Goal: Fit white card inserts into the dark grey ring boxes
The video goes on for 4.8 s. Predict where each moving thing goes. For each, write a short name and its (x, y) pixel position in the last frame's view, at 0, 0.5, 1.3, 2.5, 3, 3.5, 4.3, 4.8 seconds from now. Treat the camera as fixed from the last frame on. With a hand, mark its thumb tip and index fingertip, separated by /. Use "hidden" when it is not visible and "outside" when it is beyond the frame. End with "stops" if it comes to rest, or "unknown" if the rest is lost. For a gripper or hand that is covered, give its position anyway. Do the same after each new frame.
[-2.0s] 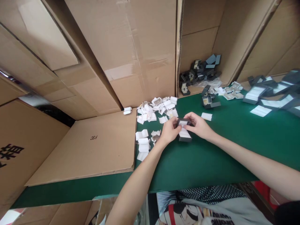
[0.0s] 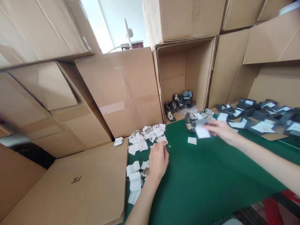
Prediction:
dark grey ring box with white lining: (202, 130) (237, 122) (229, 120) stops
dark grey hinged ring box: (190, 126) (190, 126) (194, 126) (174, 143) (175, 144) (175, 144) (178, 144) (178, 145)
flat creased white card: (192, 141) (192, 141) (192, 141) (192, 141) (192, 141) (185, 159) (191, 168) (187, 167)
left hand: (164, 150)/(167, 144) (173, 154)/(175, 153) (176, 154)/(179, 149) (181, 157)/(183, 156) (172, 153)/(177, 149) (171, 153)/(174, 152) (175, 155)/(178, 153) (182, 160)/(187, 161)
right hand: (203, 126)/(203, 127) (237, 117)/(240, 118) (195, 132)/(192, 129) (188, 138)/(185, 136) (188, 144)/(184, 146) (187, 156)/(182, 157) (188, 162)/(189, 165) (192, 169)/(198, 168)

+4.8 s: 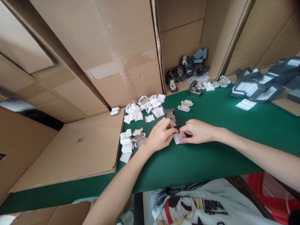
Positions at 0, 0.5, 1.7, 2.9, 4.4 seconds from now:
flat creased white card: (178, 138) (183, 141) (176, 119) stops
left hand: (172, 132)/(178, 133) (179, 144)/(177, 141) (175, 130)/(171, 114) (176, 132)/(175, 118) (175, 134)/(176, 126)
right hand: (181, 140)/(189, 140) (184, 136)/(186, 137) (179, 121)/(178, 121) (176, 121)/(176, 122) (181, 123)/(177, 125)

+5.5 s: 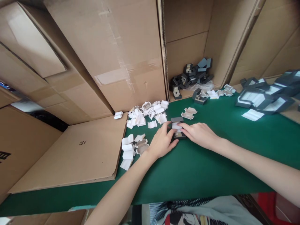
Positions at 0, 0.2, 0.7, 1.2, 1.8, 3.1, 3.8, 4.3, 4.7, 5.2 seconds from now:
dark grey hinged ring box: (178, 128) (177, 128) (177, 128) (176, 129) (175, 130) (171, 128) (177, 132) stops
folded white card insert with flaps: (189, 113) (189, 113) (189, 113) (189, 113) (188, 114) (186, 120) (187, 118) (179, 126) (179, 128) (180, 131)
left hand: (178, 141)/(178, 132) (177, 140)/(177, 132) (178, 141)/(177, 127) (177, 142)/(176, 127) (177, 142)/(175, 127) (170, 136)/(175, 124) (176, 135)/(171, 118) (179, 136)/(174, 123) (175, 135)/(176, 122) (179, 138)/(178, 126)
right hand: (183, 130)/(180, 126) (183, 130)/(180, 126) (184, 130)/(177, 126) (183, 129)/(176, 127) (185, 119)/(192, 106) (185, 120)/(186, 114) (193, 113)/(185, 113) (187, 121)/(179, 122) (185, 135)/(179, 119) (185, 138)/(179, 126)

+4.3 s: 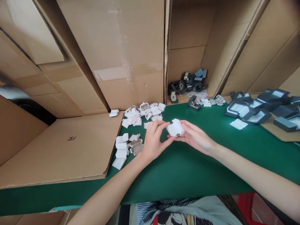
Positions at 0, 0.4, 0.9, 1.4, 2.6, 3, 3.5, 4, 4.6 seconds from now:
dark grey hinged ring box: (174, 136) (174, 136) (174, 136) (174, 136) (177, 131) (180, 130) (173, 132) (170, 131) (173, 132)
flat creased white card: hidden hidden hidden hidden hidden (179, 130) (173, 133) stops
folded white card insert with flaps: (175, 128) (174, 130) (175, 133) (175, 136) (180, 130) (194, 112) (182, 124) (182, 127) (184, 119)
left hand: (174, 138)/(171, 125) (171, 136)/(172, 124) (173, 140)/(174, 129) (176, 144)/(175, 132) (172, 137)/(174, 136) (167, 134)/(170, 128) (170, 139)/(169, 123) (168, 137)/(166, 120) (173, 142)/(166, 132)
right hand: (183, 124)/(175, 125) (180, 137)/(176, 122) (180, 140)/(175, 128) (177, 143)/(173, 131) (180, 135)/(175, 124) (194, 113)/(193, 108) (182, 125)/(179, 119) (182, 134)/(179, 125) (185, 123)/(184, 116)

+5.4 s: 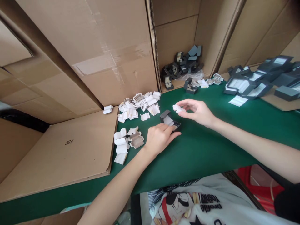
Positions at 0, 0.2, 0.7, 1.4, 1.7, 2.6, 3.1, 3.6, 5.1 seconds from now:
folded white card insert with flaps: (179, 109) (182, 112) (179, 120) (180, 124) (182, 124) (175, 123) (175, 123) (175, 122) (169, 115)
left hand: (179, 133)/(172, 132) (169, 122)/(159, 113) (174, 130)/(163, 108) (172, 131)/(170, 113) (173, 131)/(172, 114) (171, 130)/(168, 115) (171, 130)/(169, 116) (171, 129)/(169, 116) (172, 128)/(163, 121)
right hand: (179, 114)/(177, 106) (181, 118)/(178, 110) (180, 126)/(174, 119) (181, 128)/(175, 125) (181, 128)/(176, 126) (181, 125)/(179, 125) (181, 123)/(177, 122) (180, 122)/(177, 122) (169, 118)/(169, 115)

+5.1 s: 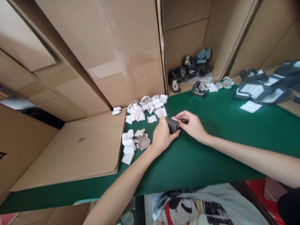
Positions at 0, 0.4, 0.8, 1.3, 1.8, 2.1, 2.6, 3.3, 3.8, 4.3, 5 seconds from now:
dark grey hinged ring box: (172, 126) (161, 121) (161, 122) (164, 123) (165, 123) (166, 124) (165, 124) (166, 125) stops
folded white card insert with flaps: (176, 119) (166, 118) (159, 118) (161, 118) (161, 118) (162, 119) (162, 120) (163, 120) stops
left hand: (179, 132)/(170, 125) (167, 125)/(157, 119) (154, 116)/(157, 118) (158, 116)/(159, 119) (158, 117)/(160, 120) (158, 117)/(160, 121) (159, 119)/(160, 121) (160, 119)/(162, 122) (161, 121)/(161, 126) (160, 123)/(160, 125) (158, 120)/(160, 123)
right hand: (176, 122)/(177, 119) (164, 118)/(159, 117) (160, 118)/(158, 118) (161, 118)/(165, 119) (161, 118)/(164, 119) (161, 119)/(165, 120) (164, 116)/(164, 117) (162, 117)/(163, 119) (162, 118)/(164, 122) (160, 119)/(163, 124) (165, 115)/(164, 116)

